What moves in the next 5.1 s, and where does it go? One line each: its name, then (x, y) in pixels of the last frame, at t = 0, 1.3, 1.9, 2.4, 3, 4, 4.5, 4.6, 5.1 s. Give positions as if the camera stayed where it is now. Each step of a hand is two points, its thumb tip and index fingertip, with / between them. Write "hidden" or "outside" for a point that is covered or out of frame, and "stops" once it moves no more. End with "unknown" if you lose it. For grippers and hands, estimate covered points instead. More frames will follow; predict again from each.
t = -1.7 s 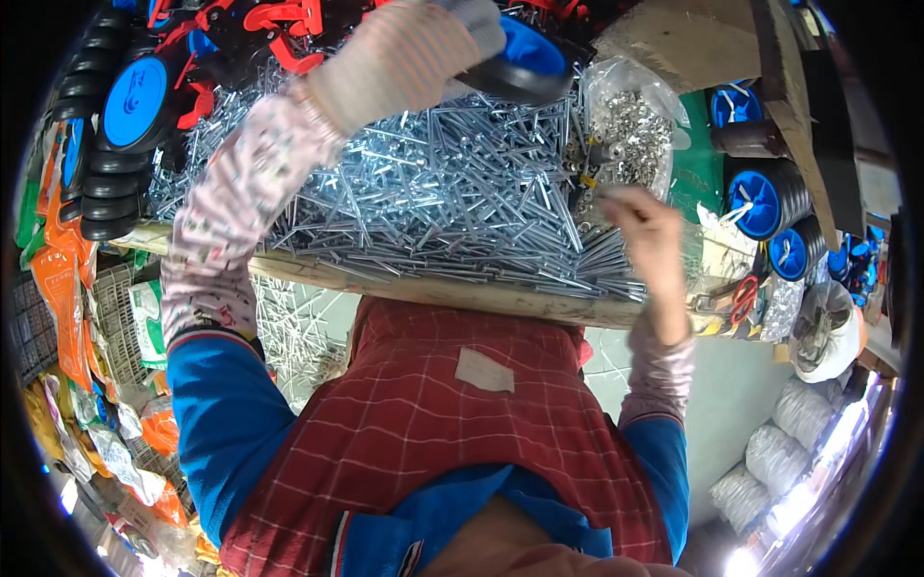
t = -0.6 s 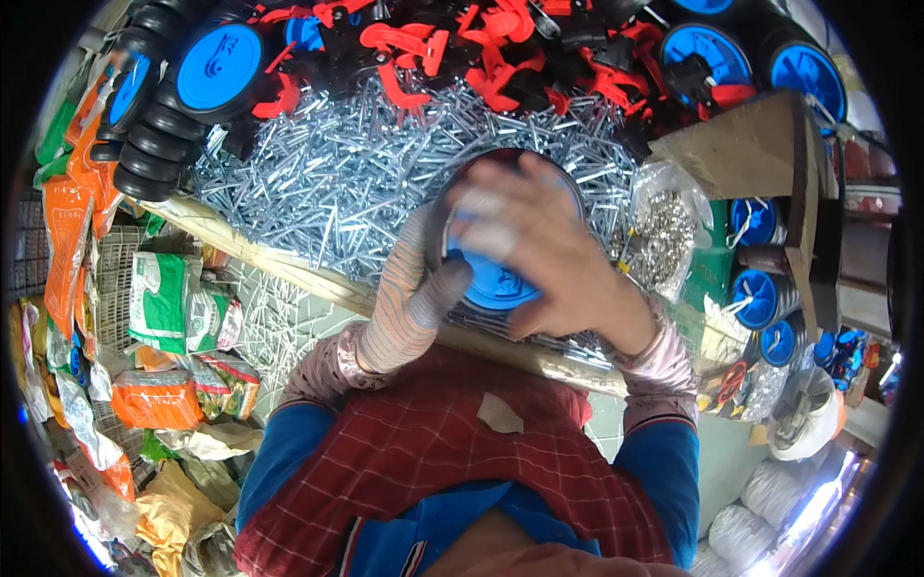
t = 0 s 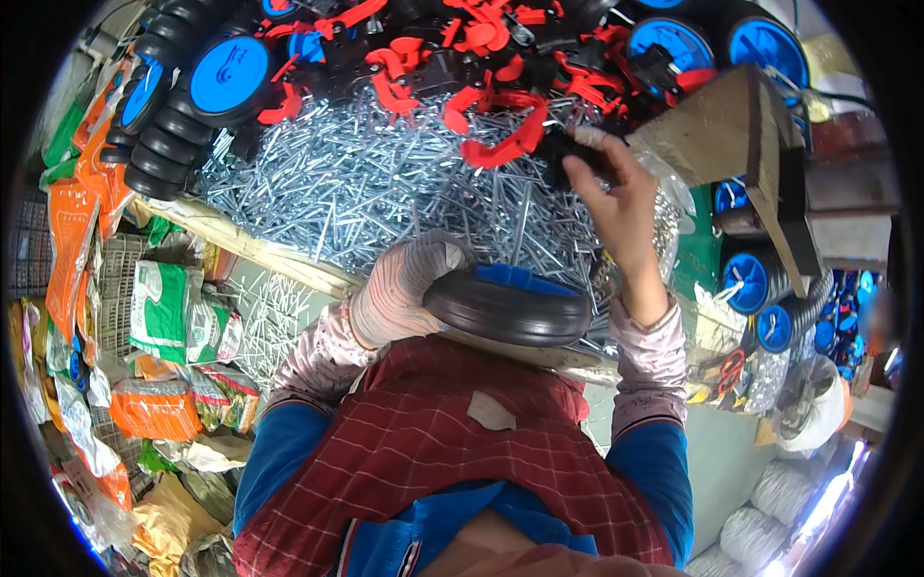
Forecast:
black wheel with blue hub: (508, 303) (483, 312) (545, 376) (555, 381) (561, 375) hidden hidden hidden hidden
red and black brake bracket: (520, 134) (479, 247) (567, 332) (570, 340) (573, 335) (595, 268) hidden hidden hidden
black wheel with blue hub: hidden (544, 99) (618, 289) (594, 314) (595, 308) (645, 227) (635, 334) (782, 315) hidden
tied stack of black and blue wheels: (787, 322) (787, 322) (787, 322) (787, 322) (787, 322) (787, 322) (787, 322) (787, 322) (808, 323)
white tie string: hidden hidden hidden hidden hidden hidden (784, 338) (783, 331) (782, 304)
left hand: (469, 287)/(462, 269) (445, 313)/(432, 290) (523, 373)/(522, 343) (523, 360)/(544, 353) (526, 358)/(550, 351) (664, 209)/(641, 191) (616, 318)/(617, 294) (618, 336)/(621, 318) (667, 362)/(667, 350)
right hand: (566, 165)/(575, 136) (583, 78)/(602, 54) (612, 315)/(651, 280) (640, 295)/(633, 285) (639, 239)/(640, 235) (645, 237)/(628, 227) (666, 329)/(676, 296) (791, 357)/(788, 341) (775, 311)/(769, 318)

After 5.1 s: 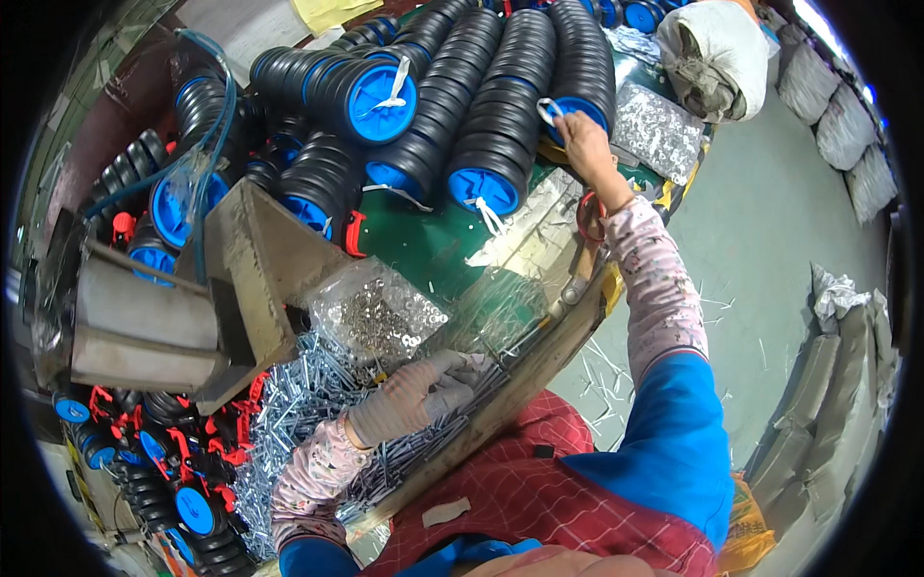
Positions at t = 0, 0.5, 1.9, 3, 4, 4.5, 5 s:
red-handled scissors: (591, 219) (591, 219) (607, 271) (573, 66) (565, 181) (257, 372) (221, 326)
tied stack of black and blue wheels: (582, 69) (569, 168) (532, 234) (536, 253) (483, 299) (487, 291) (487, 291)
white tie string: hidden hidden hidden hidden (152, 312) (151, 290) (167, 288)
white tie string: (550, 110) (485, 345) hidden hidden hidden hidden hidden
left hand: (469, 393)/(473, 372) (582, 242)/(588, 188) (533, 258)/(512, 219) (497, 114)/(490, 110) (420, 394)/(407, 370) (170, 302)/(150, 288) (174, 304)/(174, 299)
right hand: (556, 123)/(565, 131) (495, 341)/(503, 333) (578, 272)/(599, 291) (571, 104)/(557, 94) (556, 176)/(532, 156) (223, 353)/(234, 354) (194, 313)/(210, 326)

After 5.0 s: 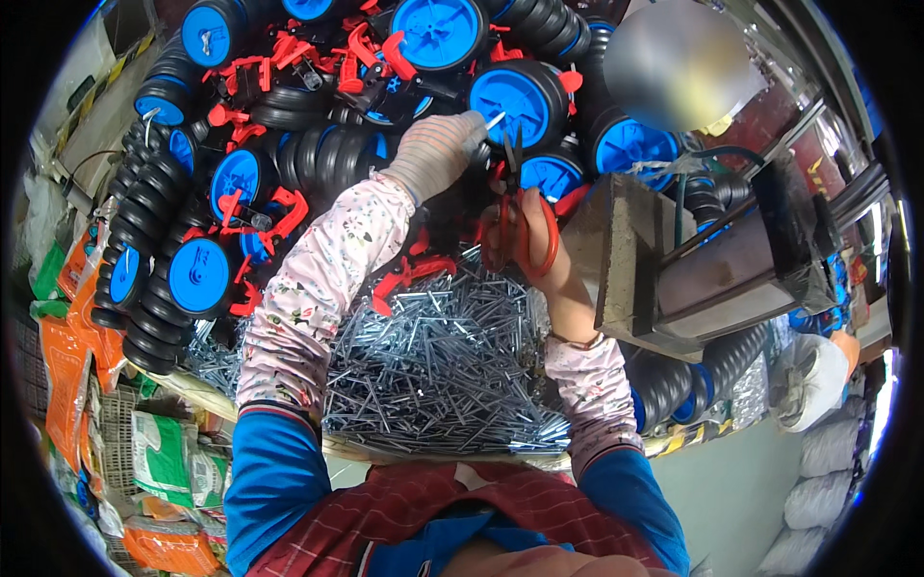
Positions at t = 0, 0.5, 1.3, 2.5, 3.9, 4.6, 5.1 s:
red-handled scissors: (520, 216) (517, 205) (499, 317) (503, 361) (390, 207) (516, 397) (546, 445)
left hand: (480, 136)/(476, 131) (489, 163)/(481, 152) (377, 324)/(402, 317) (392, 180)/(352, 154) (304, 168)/(305, 165) (410, 177)/(405, 144) outside
right hand: (532, 187)/(490, 194) (531, 166)/(493, 198) (482, 302)/(472, 296) (481, 358)/(481, 340) (386, 188)/(402, 149) (496, 394)/(506, 363) (525, 441)/(539, 408)

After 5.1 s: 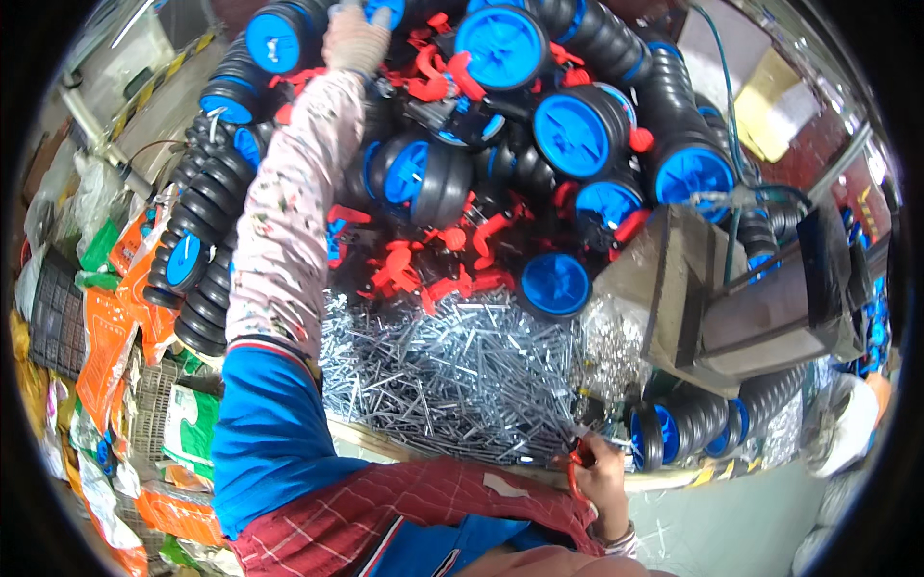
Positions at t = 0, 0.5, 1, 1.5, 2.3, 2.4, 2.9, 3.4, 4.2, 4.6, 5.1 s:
red-handled scissors: (577, 464) (665, 496) (727, 459) stops
black wheel with blue hub: hidden hidden hidden hidden (648, 447) (652, 444) (652, 464) (508, 549) (336, 480) (373, 491) (395, 426)
black wheel with blue hub: hidden hidden hidden (392, 386) (494, 429) stops
steel axle pin: hidden hidden hidden hidden hidden hidden hidden hidden (426, 387) (432, 448) (403, 413)
white tie string: hidden hidden hidden hidden hidden (618, 447) (617, 470) hidden hidden hidden hidden
left hand: (383, 6)/(358, 0) (426, 87)/(426, 60) (297, 220)/(293, 209) (384, 220)/(364, 213) (565, 381)/(581, 361) (600, 451)/(613, 435) (581, 499)/(580, 490) (481, 524)/(485, 522) (351, 472)/(341, 436) (387, 479)/(358, 426) (368, 412)/(364, 379)
right hand: (559, 458)/(576, 428) (652, 484)/(669, 471) (737, 444)/(744, 449) (758, 431)/(764, 426) (555, 464)/(555, 445) (614, 458)/(621, 440) (662, 437)/(686, 426) (526, 485)/(516, 470) (435, 392)/(435, 384) (444, 448)/(440, 441) (533, 348)/(530, 330)

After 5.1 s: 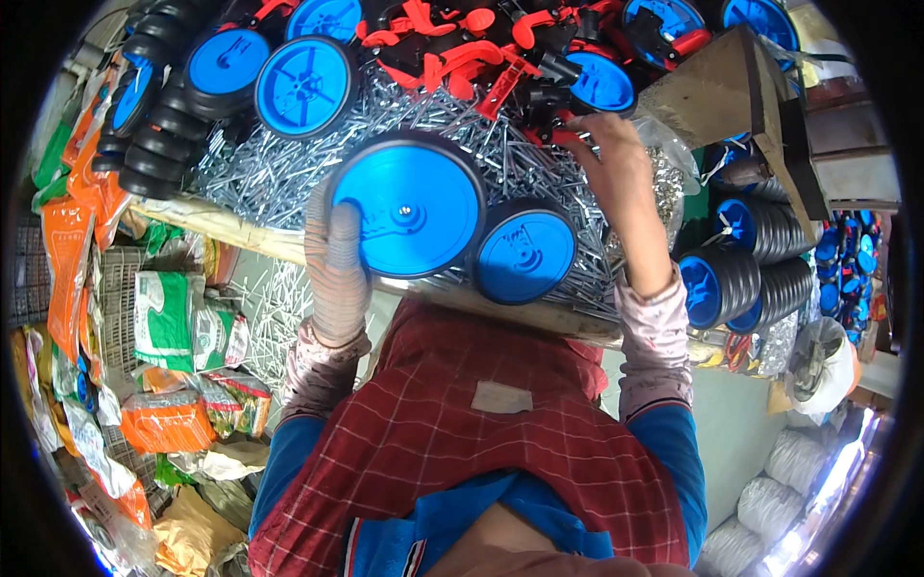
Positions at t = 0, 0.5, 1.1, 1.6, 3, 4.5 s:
black wheel with blue hub: (406, 206) (549, 351) (545, 388) (545, 431) (623, 315) (668, 304)
black wheel with blue hub: (523, 252) (523, 252) (523, 252) (588, 245) (622, 282) (590, 335)
steel axle pin: (406, 212) (538, 255) (533, 287) (542, 318) hidden hidden
red and black brake bracket: (556, 123) (573, 183) (538, 328) (541, 353) (596, 315) hidden
left hand: (357, 208)/(350, 170) (440, 291)/(448, 297) (473, 364)/(484, 347) (468, 399)/(468, 383) (545, 337)/(568, 317) (610, 243)/(598, 205)
right hand: (572, 147)/(572, 122) (607, 208)/(587, 180) (572, 341)/(554, 314) (570, 291)/(597, 231) (643, 194)/(639, 197) (645, 311)/(644, 274)

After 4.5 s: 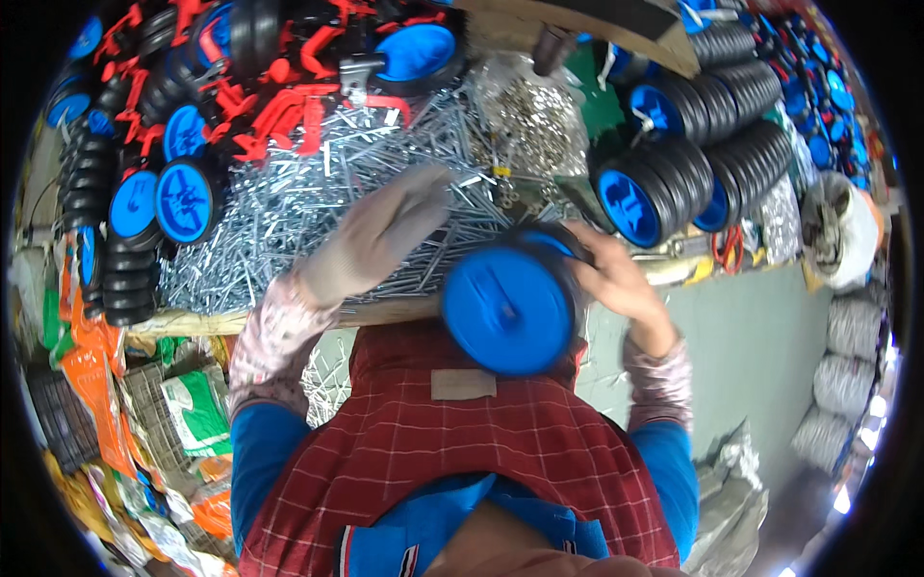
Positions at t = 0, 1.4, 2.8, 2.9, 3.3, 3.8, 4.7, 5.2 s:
black wheel with blue hub: (632, 202) (389, 232) (434, 280) (435, 278) (409, 259) (448, 284) (487, 319) (486, 316)
steel axle pin: hidden hidden (406, 204) (412, 204) (422, 201) (434, 197) hidden hidden
red and black brake bracket: (370, 89) (370, 89) (423, 143) (432, 166) (419, 189) (430, 219) (496, 273) (492, 271)
black wheel with blue hub: (416, 56) (416, 56) (416, 56) (416, 56) (416, 56) (422, 57) (497, 233) (494, 229)
left hand: (442, 216)/(445, 177) (369, 264)/(350, 216) (408, 310)/(365, 260) (412, 304)/(369, 265) (394, 306)/(354, 222) (396, 282)/(391, 267) (445, 314)/(455, 296) (450, 317)/(453, 296)
right hand: (570, 261)/(561, 219) (543, 237)/(536, 227) (456, 140)/(445, 154) (470, 155)/(454, 168) (453, 190)/(439, 191) (463, 51)/(473, 72) (559, 163)/(562, 157) (544, 160)/(552, 152)

